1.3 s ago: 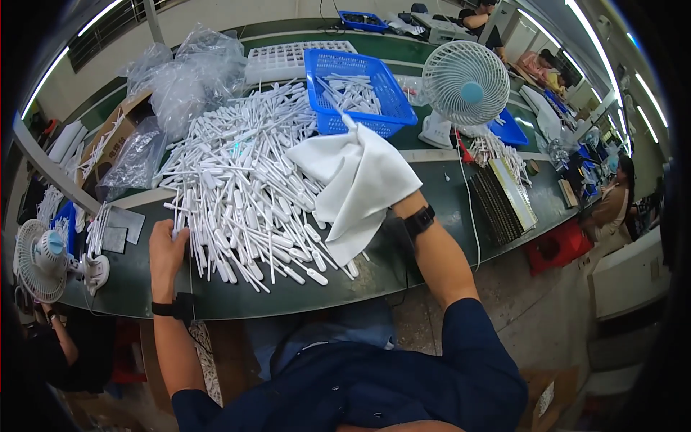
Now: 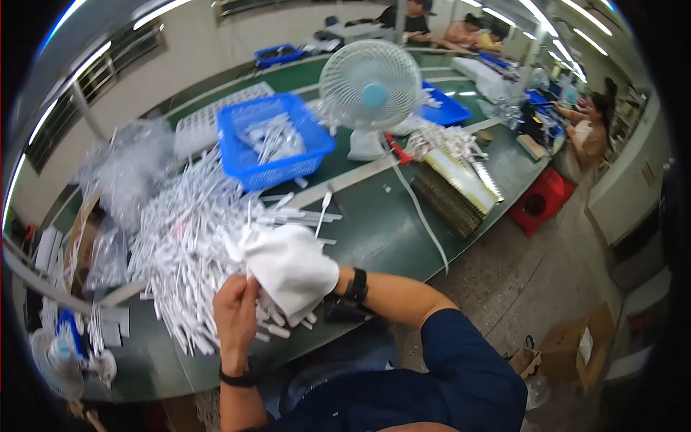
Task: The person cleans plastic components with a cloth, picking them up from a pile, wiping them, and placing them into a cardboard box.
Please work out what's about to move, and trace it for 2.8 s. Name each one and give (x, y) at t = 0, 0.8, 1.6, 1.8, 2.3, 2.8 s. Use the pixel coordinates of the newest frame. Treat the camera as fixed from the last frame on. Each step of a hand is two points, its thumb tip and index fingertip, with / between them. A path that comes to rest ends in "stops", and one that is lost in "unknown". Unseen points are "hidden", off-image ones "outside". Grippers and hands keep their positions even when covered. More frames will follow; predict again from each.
white cleaning cloth: (289, 266) (291, 261) (287, 288) (288, 283) stops
white plastic stick component: (249, 278) (262, 270) (227, 280) (229, 279) (234, 276) (234, 273)
left hand: (256, 278)/(259, 283) (249, 278)/(265, 285) (213, 275)/(222, 271) (190, 271)/(196, 264) (212, 273)/(220, 269) (212, 273)/(221, 270)
right hand: (266, 273)/(252, 258) (271, 259)/(264, 237) (263, 302)/(247, 289) (268, 300)/(247, 282) (274, 304)/(264, 287) (267, 287)/(263, 281)

